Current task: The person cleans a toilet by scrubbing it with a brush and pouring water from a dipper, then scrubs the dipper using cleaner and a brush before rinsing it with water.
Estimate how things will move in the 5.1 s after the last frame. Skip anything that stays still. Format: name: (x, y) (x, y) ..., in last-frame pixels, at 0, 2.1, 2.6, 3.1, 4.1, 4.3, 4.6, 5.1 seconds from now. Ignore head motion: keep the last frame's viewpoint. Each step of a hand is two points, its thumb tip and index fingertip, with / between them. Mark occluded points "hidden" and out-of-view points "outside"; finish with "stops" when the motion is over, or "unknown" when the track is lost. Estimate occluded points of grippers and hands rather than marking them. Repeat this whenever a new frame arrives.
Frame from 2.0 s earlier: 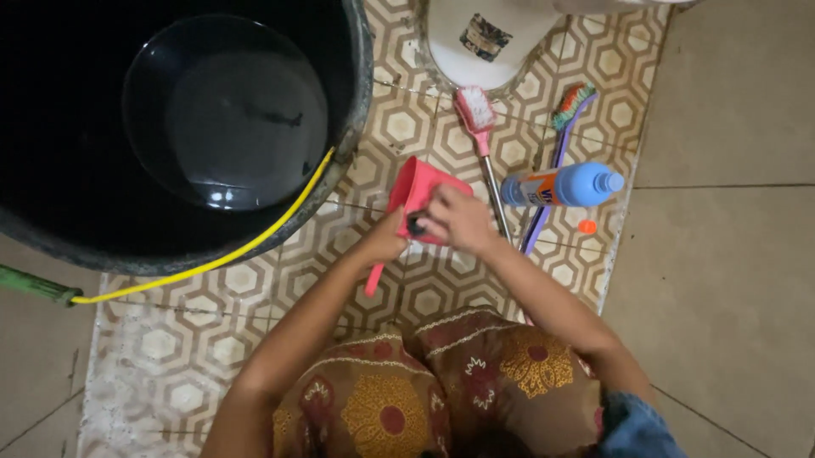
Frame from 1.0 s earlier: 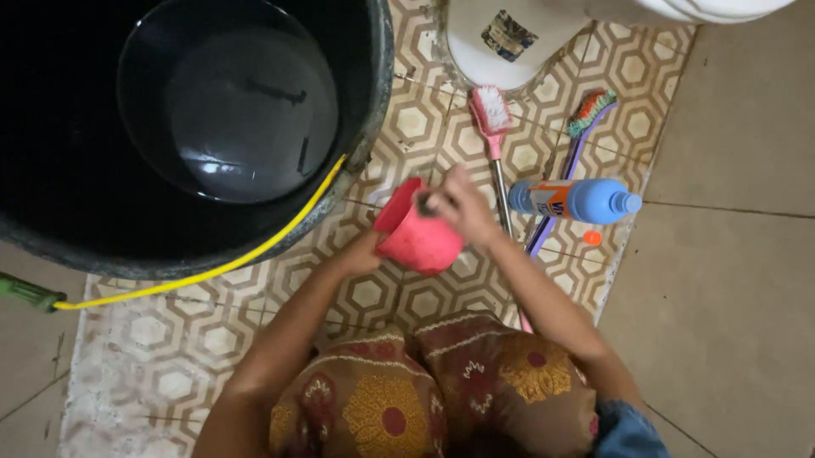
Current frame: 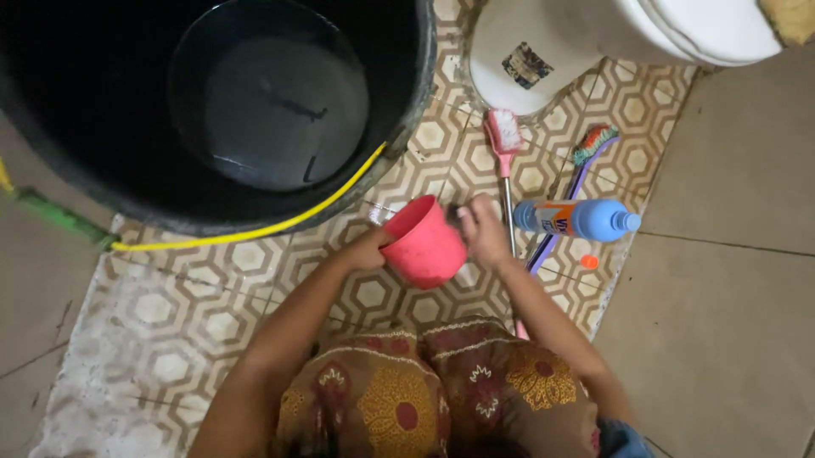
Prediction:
pink plastic water dipper: (423, 243) outside outside outside outside outside outside outside
left hand: (386, 258)/(398, 253) outside outside outside outside outside outside outside

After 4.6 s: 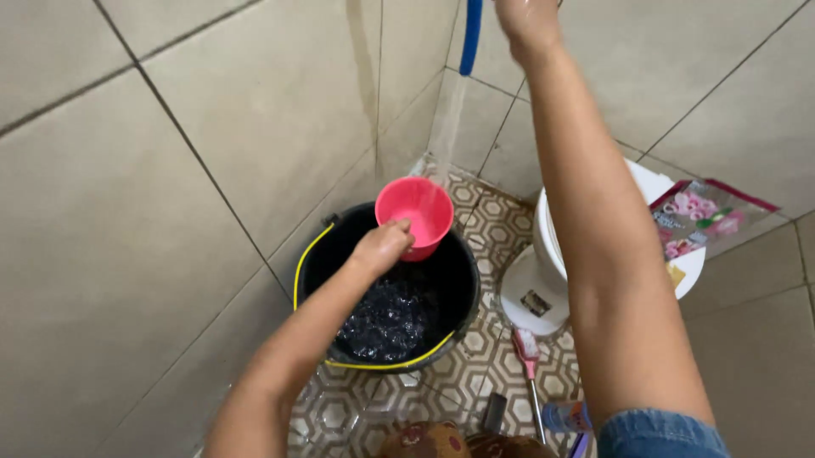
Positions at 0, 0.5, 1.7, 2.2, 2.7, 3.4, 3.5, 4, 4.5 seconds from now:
pink plastic water dipper: (415, 216) (411, 210) (516, 299) (481, 339) (479, 365) (440, 373) (433, 381) (424, 367) (429, 372)
small black scrub brush: (493, 412) (493, 412) (493, 412) (493, 412) (489, 401) (485, 390) (486, 388) (485, 388) (493, 377)
left hand: (407, 243)/(404, 240) (402, 248)/(399, 248) (488, 326)/(488, 323) (439, 343)/(446, 358) (441, 363)/(450, 381) (416, 360)/(428, 406) (411, 365)/(419, 412) (427, 390)/(399, 356) (408, 405)/(410, 348)

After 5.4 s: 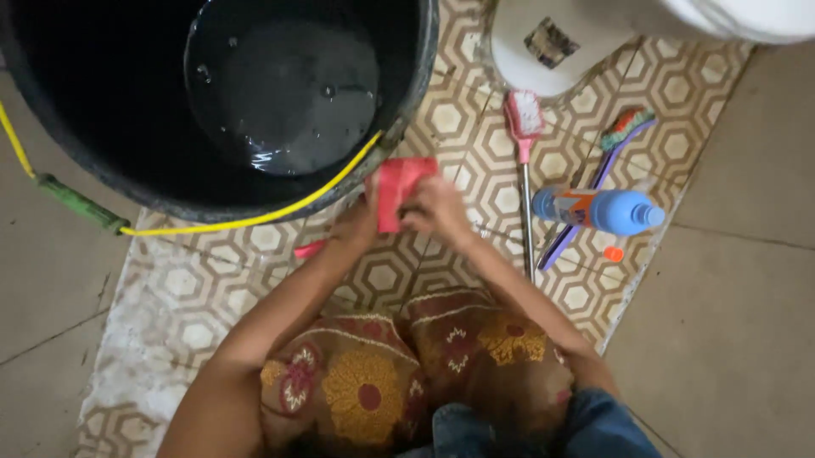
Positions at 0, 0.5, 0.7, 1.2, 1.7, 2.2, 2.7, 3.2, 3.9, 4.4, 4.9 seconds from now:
pink plastic water dipper: (400, 192) (402, 196) (409, 199) (403, 195) (414, 198) (418, 202) (423, 207) (425, 211) (420, 195) (423, 214) (414, 209)
small black scrub brush: (410, 210) (409, 210) (441, 171) (389, 206) (446, 163) (418, 161) (424, 154) (442, 171) (407, 221) (428, 173) (432, 197)
left hand: (381, 220)/(369, 172) (379, 202)/(368, 176) (375, 216)/(368, 177) (381, 214)/(369, 188) (380, 211)/(370, 201) (389, 212)/(378, 197) (390, 214)/(380, 195) (394, 218)/(385, 200) (393, 209)/(383, 185) (392, 219)/(381, 199) (378, 216)/(372, 201)
right hand: (412, 212)/(416, 199) (416, 209)/(415, 196) (422, 184)/(426, 174) (389, 202)/(401, 187) (428, 172)/(442, 164) (409, 167)/(424, 159) (424, 151)/(431, 140) (429, 177)/(442, 176) (419, 201)/(433, 194) (423, 176)/(437, 172) (431, 196)/(439, 190)

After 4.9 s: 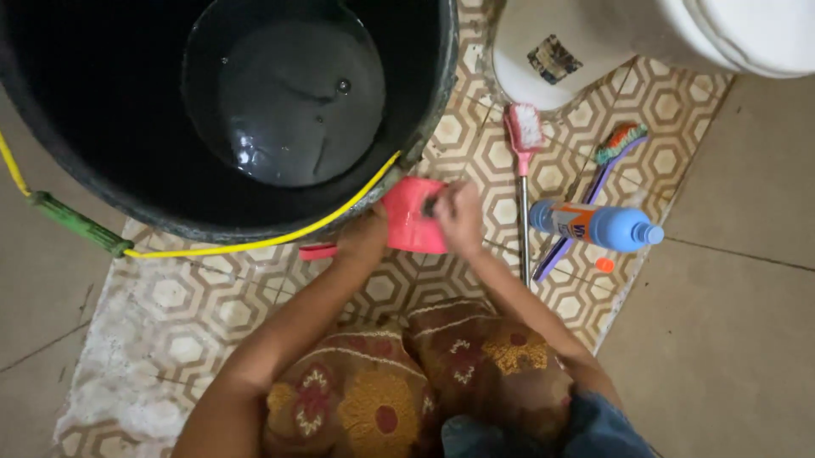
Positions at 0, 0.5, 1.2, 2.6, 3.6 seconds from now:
pink plastic water dipper: (413, 215) (404, 211) (416, 209) (433, 190) (451, 209)
small black scrub brush: (434, 205) (438, 175) (451, 176) (461, 192) (464, 176)
left hand: (377, 221)/(370, 206) (365, 218)/(361, 205) (382, 218)/(375, 202) (427, 196)/(413, 153) (445, 244)/(434, 184)
right hand: (434, 204)/(442, 198) (434, 170)/(443, 170) (448, 173)/(455, 175) (461, 181)/(474, 181) (464, 175)/(472, 175)

